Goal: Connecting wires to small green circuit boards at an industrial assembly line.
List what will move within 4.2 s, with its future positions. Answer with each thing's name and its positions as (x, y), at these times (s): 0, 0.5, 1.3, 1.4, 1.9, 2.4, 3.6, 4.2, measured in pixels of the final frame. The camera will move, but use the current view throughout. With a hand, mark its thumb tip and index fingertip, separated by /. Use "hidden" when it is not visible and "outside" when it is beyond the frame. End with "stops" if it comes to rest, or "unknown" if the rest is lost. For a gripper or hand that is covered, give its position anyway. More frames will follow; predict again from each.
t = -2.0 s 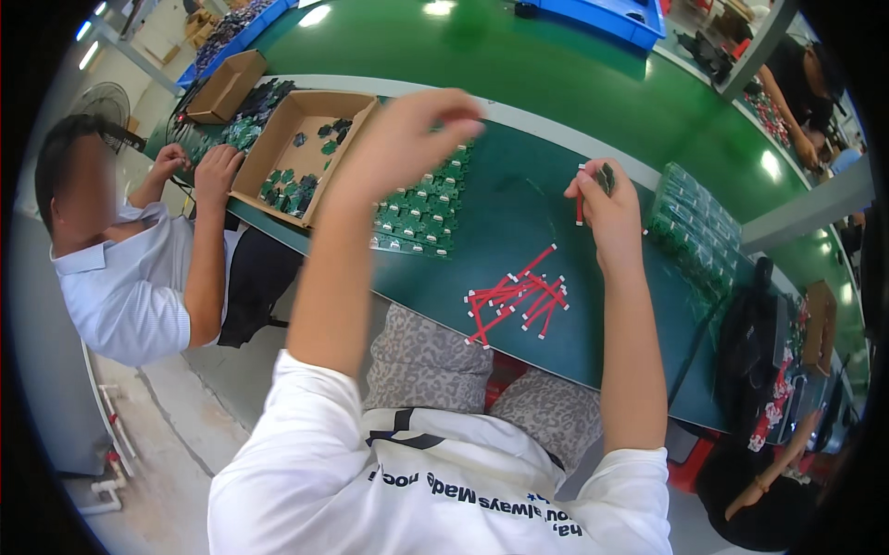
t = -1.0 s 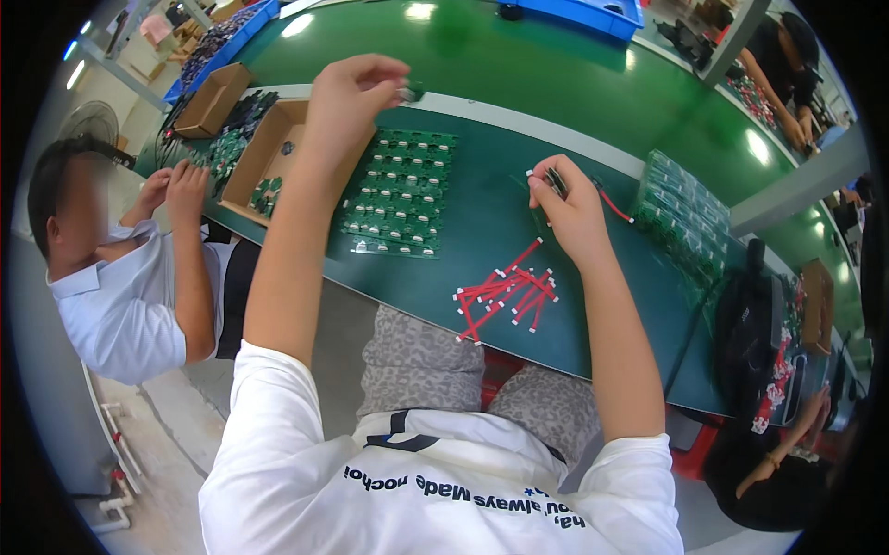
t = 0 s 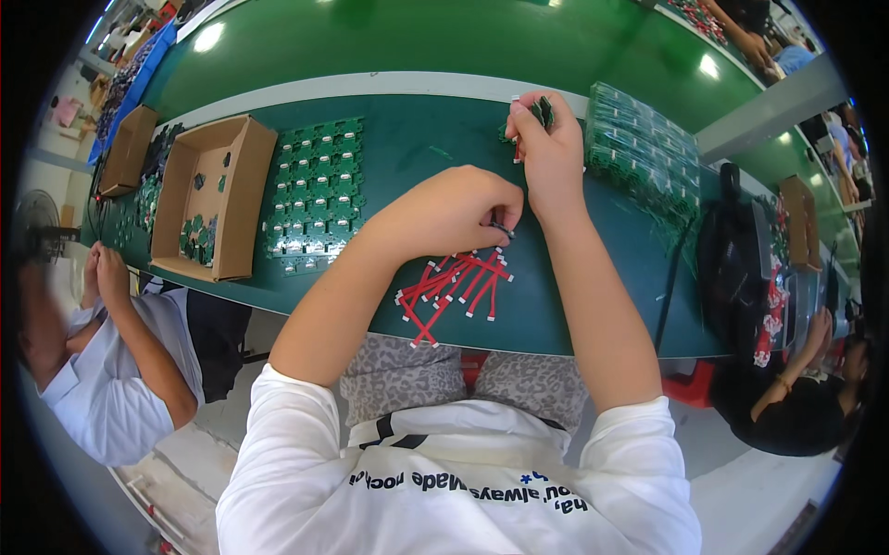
bunch of green circuit boards with red wires: (539, 117) (516, 125) (508, 129) (508, 129) (507, 130) (500, 135) (540, 110) (507, 125)
small green circuit board: (501, 228) (459, 121) (464, 118) (464, 119) (460, 122) (458, 129) hidden hidden
red wire with white connectors: (460, 242) (460, 242) (460, 242) (460, 242) (460, 242) (460, 242) (432, 240) (465, 150)
left hand: (498, 238)/(502, 220) (446, 127)/(463, 117) (460, 126)/(469, 106) (460, 126)/(468, 107) (459, 129)/(462, 114) (457, 135)/(459, 122) (474, 226)/(451, 211) (461, 119)/(463, 121)
right hand: (519, 103)/(518, 107) (489, 122)/(488, 127) (479, 134)/(483, 139) (479, 134)/(483, 139) (476, 137)/(482, 143) (472, 145)/(478, 152) (502, 108)/(512, 114) (472, 133)/(477, 127)

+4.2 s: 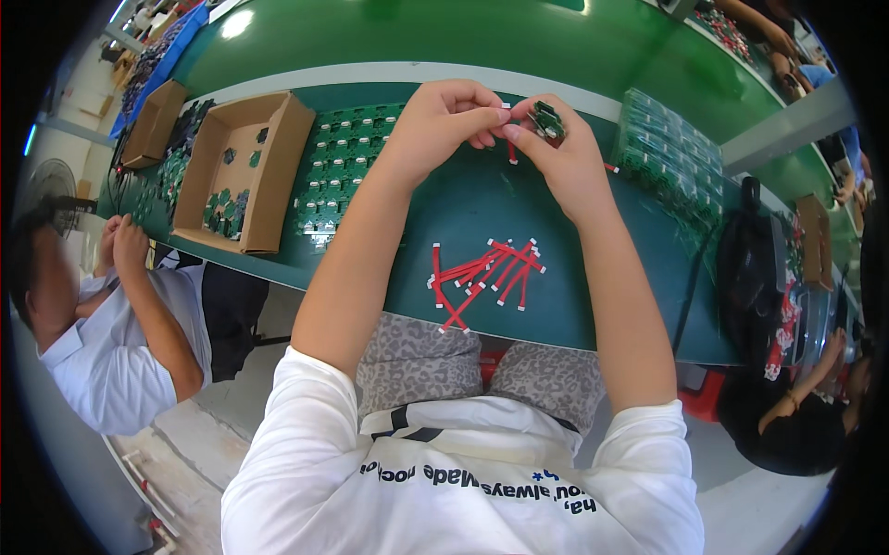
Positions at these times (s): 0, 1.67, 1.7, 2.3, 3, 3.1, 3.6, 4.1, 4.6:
small green circuit board: hidden (304, 70) (304, 70) (513, 108) stops
red wire with white connectors: (510, 140) (513, 149) (516, 149) (542, 144) (544, 150) (544, 152) hidden hidden hidden
left hand: (504, 112)/(505, 115) (276, 78)/(274, 66) (302, 75)/(300, 59) (501, 103)/(508, 98) (512, 107)/(520, 93) (514, 110)/(522, 96) (517, 117)/(522, 102) (516, 120)/(516, 108) (513, 117)/(514, 107)
right hand: (513, 127)/(517, 122) (511, 133)/(510, 135) (512, 131)/(510, 133) (533, 115)/(533, 119) (534, 119)/(534, 124) (533, 120)/(534, 126) (532, 128)/(536, 133) (531, 130)/(535, 139) (529, 127)/(533, 131)

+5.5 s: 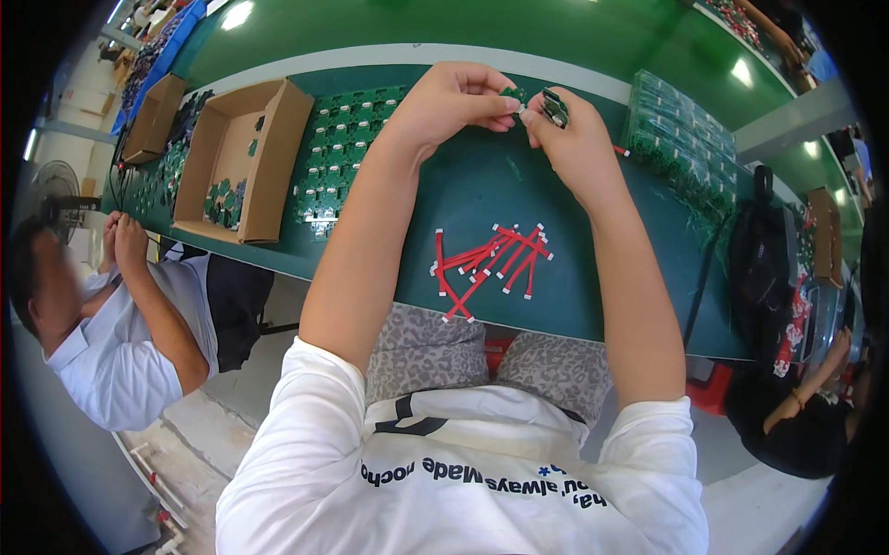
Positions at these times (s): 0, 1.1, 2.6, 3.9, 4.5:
bunch of green circuit boards with red wires: (553, 108) (581, 93) (527, 132) (521, 143) (579, 101)
small green circuit board: hidden hidden hidden (249, 134) (497, 68)
red wire with white connectors: hidden hidden (461, 210) (478, 147) (538, 90)
left hand: (514, 104)/(515, 97) (505, 269)/(503, 208) (420, 218)/(421, 205) (252, 137)/(250, 127) (490, 65)/(488, 48)
right hand: (526, 114)/(532, 119) (527, 99)/(540, 102) (476, 151)/(495, 142) (477, 150)/(485, 147) (541, 87)/(541, 94)

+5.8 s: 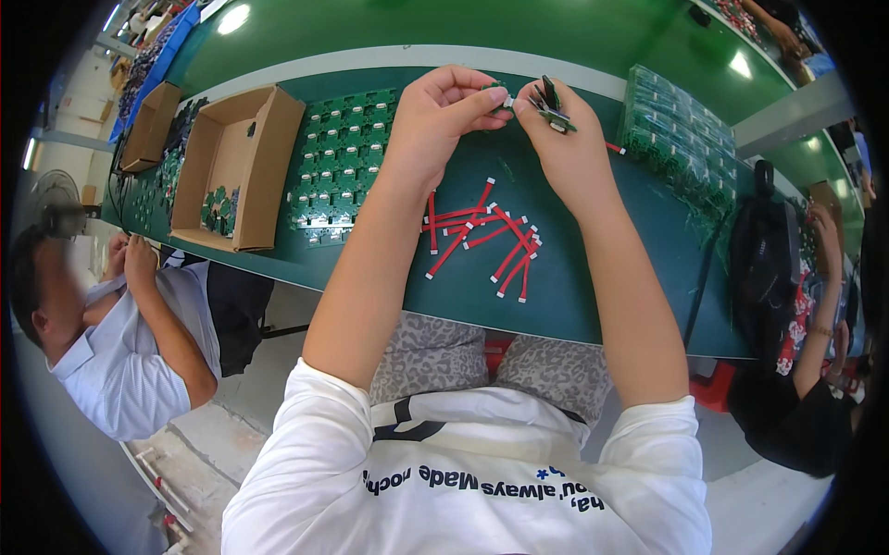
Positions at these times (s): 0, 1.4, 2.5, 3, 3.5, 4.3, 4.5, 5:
bunch of green circuit boards with red wires: (551, 107) (561, 93) (538, 115) (529, 122) (538, 115) (572, 101) (573, 100) (582, 99)
small green circuit board: hidden hidden hidden hidden (263, 63) (509, 77) (504, 73) (518, 83)
red wire with white connectors: (482, 198) (477, 201) (485, 115) (495, 121) (507, 109) (535, 92) (531, 87) (539, 88)
left hand: (496, 91)/(494, 86) (494, 185)/(476, 176) (249, 115)/(252, 109) (251, 143)/(253, 132) (271, 73)/(280, 53) (517, 80)/(508, 57) (513, 80)/(512, 56) (519, 87)/(522, 75)
right hand: (519, 106)/(526, 106) (515, 102)/(535, 88) (502, 118)/(497, 121) (497, 123)/(496, 125) (505, 113)/(507, 116) (537, 94)/(539, 99) (538, 93)/(541, 98) (545, 92)/(545, 95)

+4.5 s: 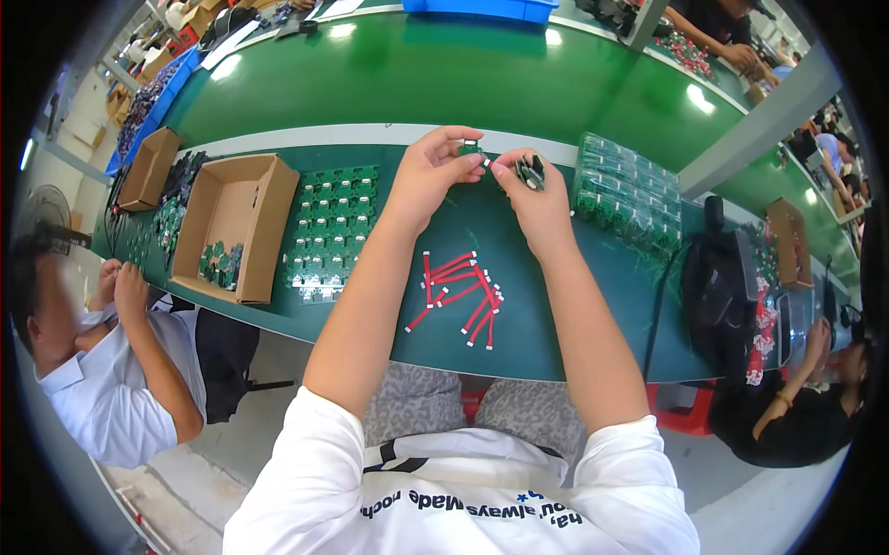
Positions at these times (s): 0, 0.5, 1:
left hand: (478, 158)/(478, 135) (483, 165)/(486, 152) (484, 164)/(484, 160)

